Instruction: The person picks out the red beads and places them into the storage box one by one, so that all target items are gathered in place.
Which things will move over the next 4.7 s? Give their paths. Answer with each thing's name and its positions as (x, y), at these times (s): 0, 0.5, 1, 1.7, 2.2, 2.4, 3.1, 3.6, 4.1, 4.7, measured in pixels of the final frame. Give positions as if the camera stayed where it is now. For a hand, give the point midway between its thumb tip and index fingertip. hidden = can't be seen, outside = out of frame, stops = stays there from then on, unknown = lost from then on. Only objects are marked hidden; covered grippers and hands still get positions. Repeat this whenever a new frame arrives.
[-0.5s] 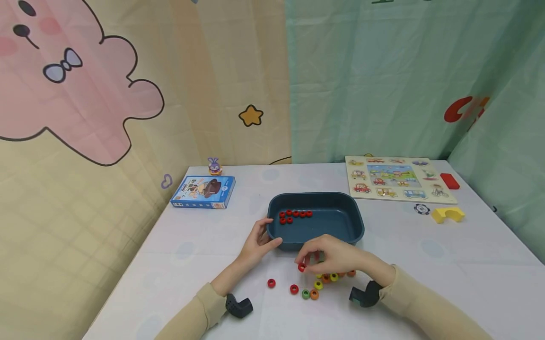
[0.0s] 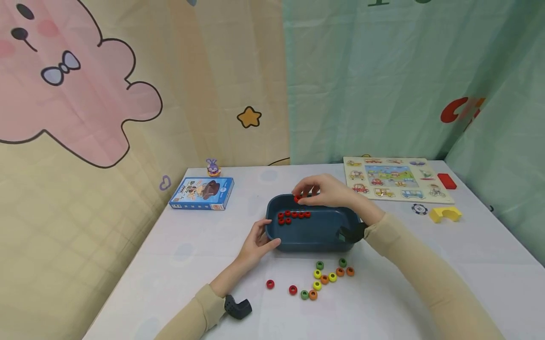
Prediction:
red bead: (297, 198) (294, 214) (294, 221) stops
red bead: (293, 290) (293, 290) (293, 290) (293, 290) (293, 290) (293, 290) (293, 290) (296, 248) (296, 199) (299, 218)
right hand: (295, 200) (291, 216) (289, 221) (286, 210) (289, 274) (288, 287) (286, 294) (293, 251) (292, 200) (295, 217)

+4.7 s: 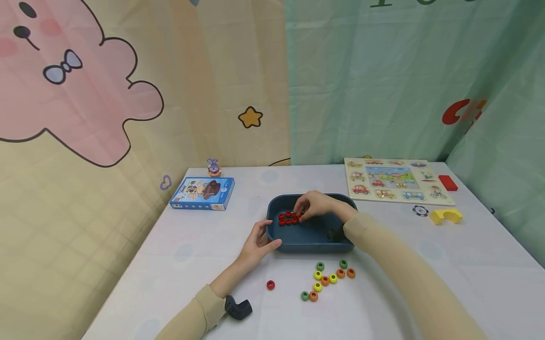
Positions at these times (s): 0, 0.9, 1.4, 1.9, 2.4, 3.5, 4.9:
red bead: (271, 284) (271, 284) (271, 284) (271, 284) (271, 284) (298, 212) (308, 221)
right hand: (296, 218) (293, 211) (285, 228) (269, 284) (264, 293) (294, 215) (304, 220)

